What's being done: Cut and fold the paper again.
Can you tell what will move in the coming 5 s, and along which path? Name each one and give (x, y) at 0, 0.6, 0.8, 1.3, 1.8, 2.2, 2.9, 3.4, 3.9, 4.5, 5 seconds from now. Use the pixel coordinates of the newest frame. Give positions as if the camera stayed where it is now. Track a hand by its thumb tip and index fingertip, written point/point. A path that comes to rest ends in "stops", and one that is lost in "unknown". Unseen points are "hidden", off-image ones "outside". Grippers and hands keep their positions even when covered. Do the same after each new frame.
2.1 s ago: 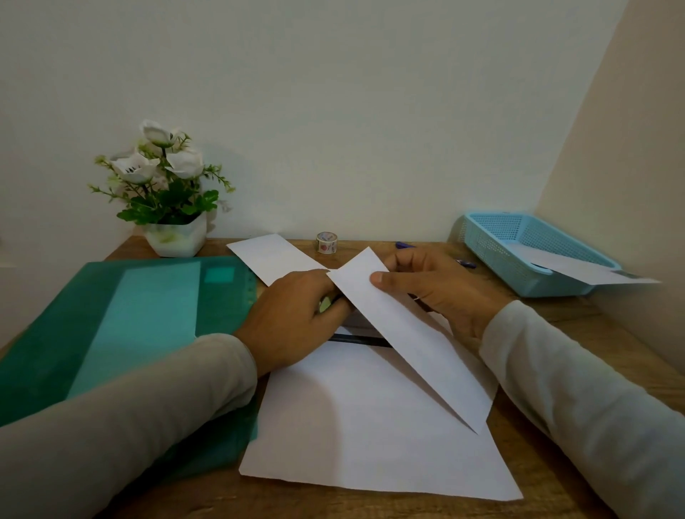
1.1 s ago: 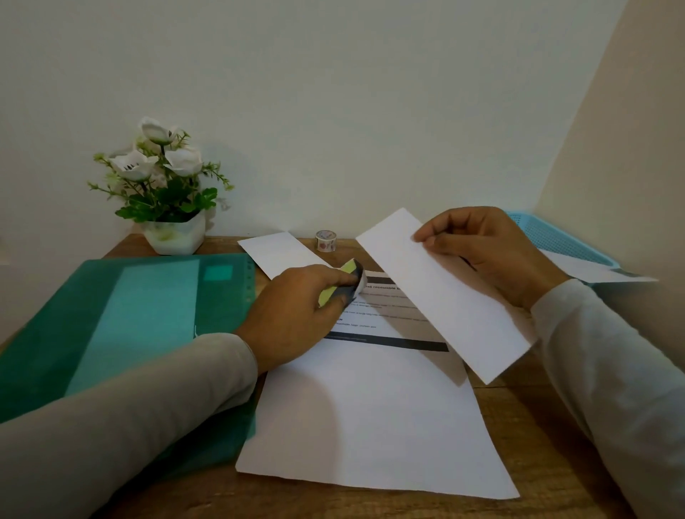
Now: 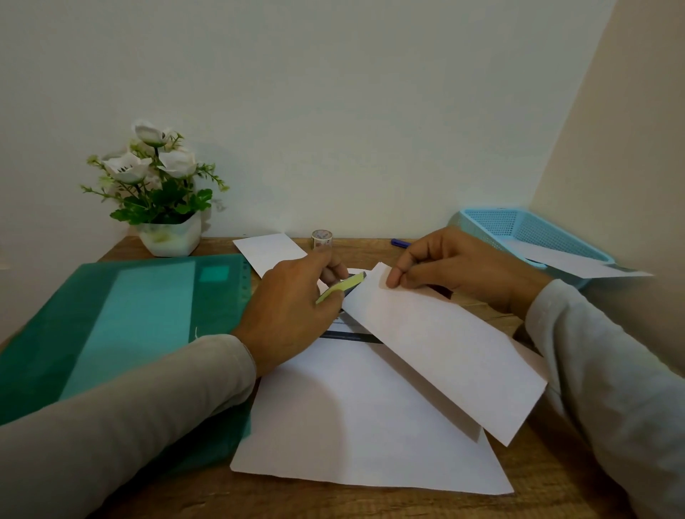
folded white paper: (444, 348) (429, 354) (417, 354) (397, 357) (380, 336) (361, 321) (361, 299) hidden hidden hidden hidden
left hand: (345, 288)/(347, 273) (353, 292)/(354, 278) (359, 297)/(356, 286) (357, 294)/(355, 293) (353, 285)/(353, 286) (355, 286)/(357, 284) (361, 286)/(364, 290) (358, 282)/(358, 283) stops
right hand: (402, 279)/(390, 286) (379, 289)/(380, 281) (370, 289)/(375, 280) (386, 318)/(376, 288) (384, 324)/(368, 287) (380, 318)/(364, 275) (364, 306)/(355, 266) (362, 304)/(352, 271) (358, 290)/(348, 274) (355, 301)/(349, 268) (353, 295)/(349, 274)

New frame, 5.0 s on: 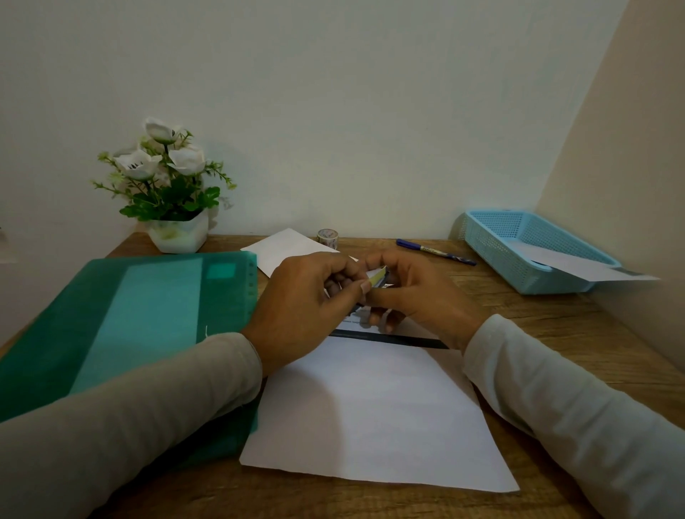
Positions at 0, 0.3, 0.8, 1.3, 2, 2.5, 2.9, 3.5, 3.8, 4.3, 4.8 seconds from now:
white envelope: (302, 254) (307, 256) (354, 242) (375, 173) (390, 231) (391, 230) (392, 233) (382, 234) (381, 235) (394, 238) (378, 228)
left hand: (364, 278)/(365, 281) (370, 282)/(372, 281) (352, 243)/(357, 230) (360, 138)/(370, 138) (330, 104)/(294, 47) (357, 101)/(384, 75) (364, 92)/(381, 57) (375, 69)/(376, 85) (371, 63)/(349, 87) (342, 77)/(353, 71) (361, 64)/(364, 70)
right hand: (359, 294)/(355, 273) (362, 292)/(361, 261) (402, 237)/(394, 228) (468, 21)/(419, 63) (414, 153)/(424, 127) (462, 95)/(488, 79) (421, 99)/(427, 69) (431, 91)/(408, 109) (454, 88)/(449, 101) (474, 93)/(460, 92) (447, 91)/(433, 100)

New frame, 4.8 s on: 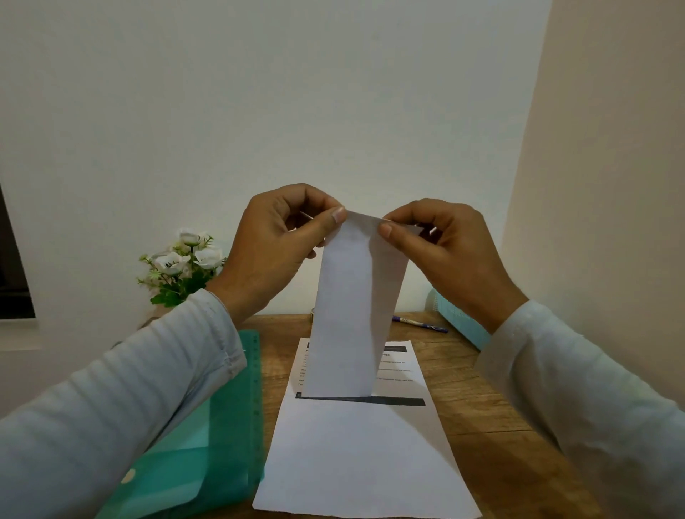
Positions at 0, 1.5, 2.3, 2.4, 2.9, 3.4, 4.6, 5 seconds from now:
white envelope: (353, 307) (367, 318) (395, 370) (393, 381) (374, 401) (370, 411) (363, 412) (364, 412)
left hand: (336, 211)/(338, 213) (335, 211)/(337, 213) (309, 356)/(312, 350) (311, 372)/(314, 368) (312, 379)/(316, 379) (302, 397)/(315, 374) (302, 386)/(312, 369) (303, 387)/(310, 375)
right hand: (389, 223)/(382, 226) (389, 218)/(387, 222) (382, 329)/(373, 320) (378, 348)/(369, 339) (366, 372)/(351, 368) (349, 365)/(325, 361) (344, 369)/(319, 366) (340, 368)/(317, 367)

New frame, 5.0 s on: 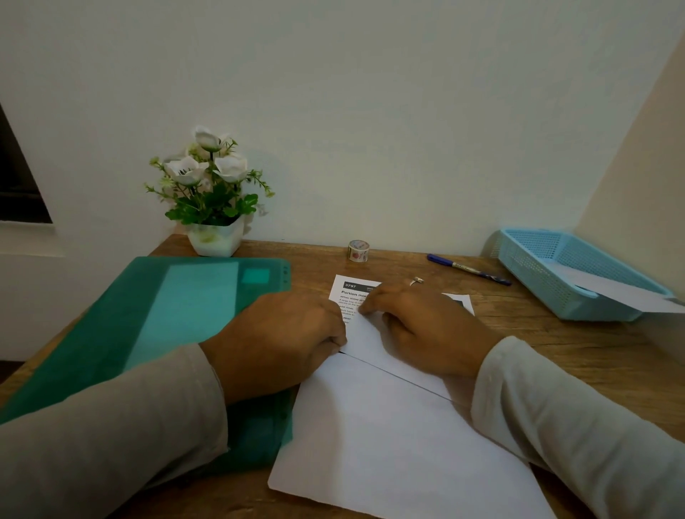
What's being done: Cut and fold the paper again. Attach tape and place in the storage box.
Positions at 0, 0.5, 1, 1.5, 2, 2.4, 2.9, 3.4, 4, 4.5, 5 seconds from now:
white envelope: (407, 367) (436, 380) (451, 382) (426, 339) (374, 322) stops
small roll of patterned tape: (359, 250) (359, 250) (359, 250) (359, 250) (359, 250) (359, 250) (359, 250) (362, 250) (389, 294) stops
left hand: (339, 334)/(347, 319) (347, 336)/(349, 331) (362, 343)/(362, 304) (338, 307)/(350, 296) (301, 304)/(302, 302) (321, 276)/(319, 275) (346, 249)/(359, 233) (360, 249)/(356, 249) (394, 281)/(390, 304) (385, 297)/(393, 293) (388, 297)/(392, 297)
right hand: (383, 316)/(355, 310) (378, 344)/(385, 298) (411, 336)/(398, 303) (395, 292)/(390, 276) (411, 307)/(415, 294) (407, 308)/(413, 300) (409, 303)/(415, 296) (409, 302)/(415, 294) (387, 301)/(394, 285) (399, 299)/(403, 282) (399, 296)/(401, 285)

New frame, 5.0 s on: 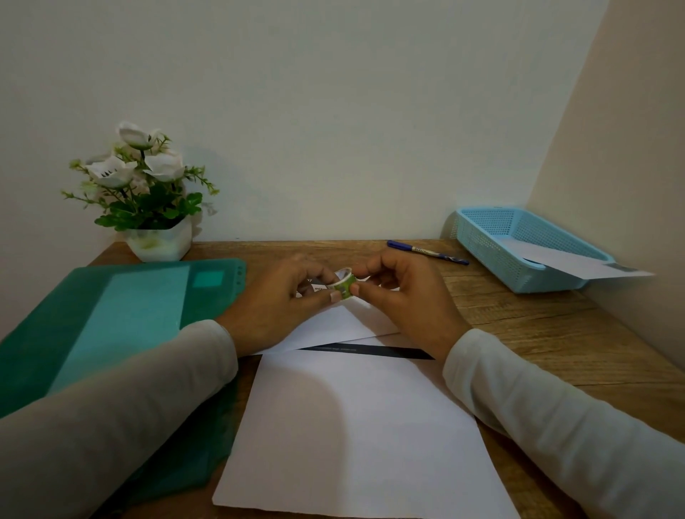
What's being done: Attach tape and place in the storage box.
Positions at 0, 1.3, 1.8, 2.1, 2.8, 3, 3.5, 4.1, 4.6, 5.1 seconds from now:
small roll of patterned tape: (341, 282) (332, 275) (303, 258) (292, 242) (292, 248) stops
small green piece of tape: (345, 288) (343, 284) (368, 280) (368, 282) (394, 257) (416, 255) (399, 279) (398, 285) stops
left hand: (341, 289)/(344, 289) (330, 284)/(332, 283) (299, 262)/(299, 258) (285, 243)/(286, 238) (331, 252)/(335, 240) (380, 292)/(379, 277) (388, 308)/(386, 279) (391, 311)/(395, 279) (393, 310)/(394, 274) (394, 311)/(394, 280)
right hand: (353, 287)/(353, 276) (356, 283)/(356, 282) (372, 278)/(375, 280) (373, 280)/(375, 282) (402, 256)/(405, 257) (417, 258)/(423, 256) (401, 277)/(407, 276) (400, 283)/(403, 283) stops

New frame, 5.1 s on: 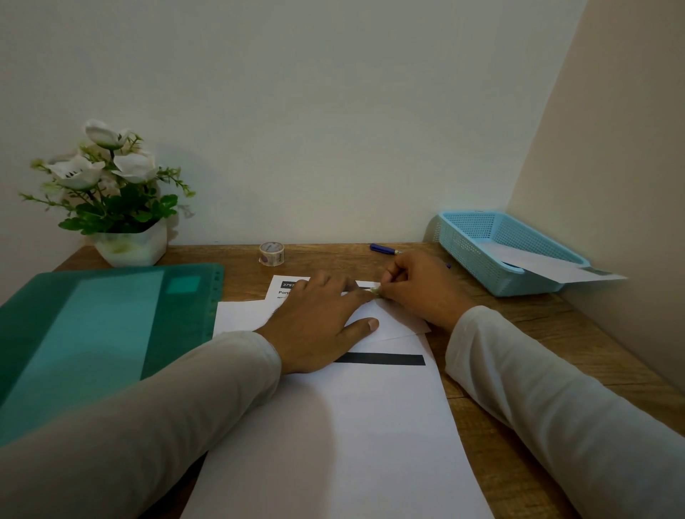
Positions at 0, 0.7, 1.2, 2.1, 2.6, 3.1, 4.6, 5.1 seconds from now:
right hand: (379, 288)/(381, 289) (378, 288)/(379, 289) (385, 283)/(386, 281) (378, 294)/(362, 275) (385, 301)/(365, 281) (383, 300)/(380, 284) (376, 302)/(366, 288) (378, 296)/(386, 291)

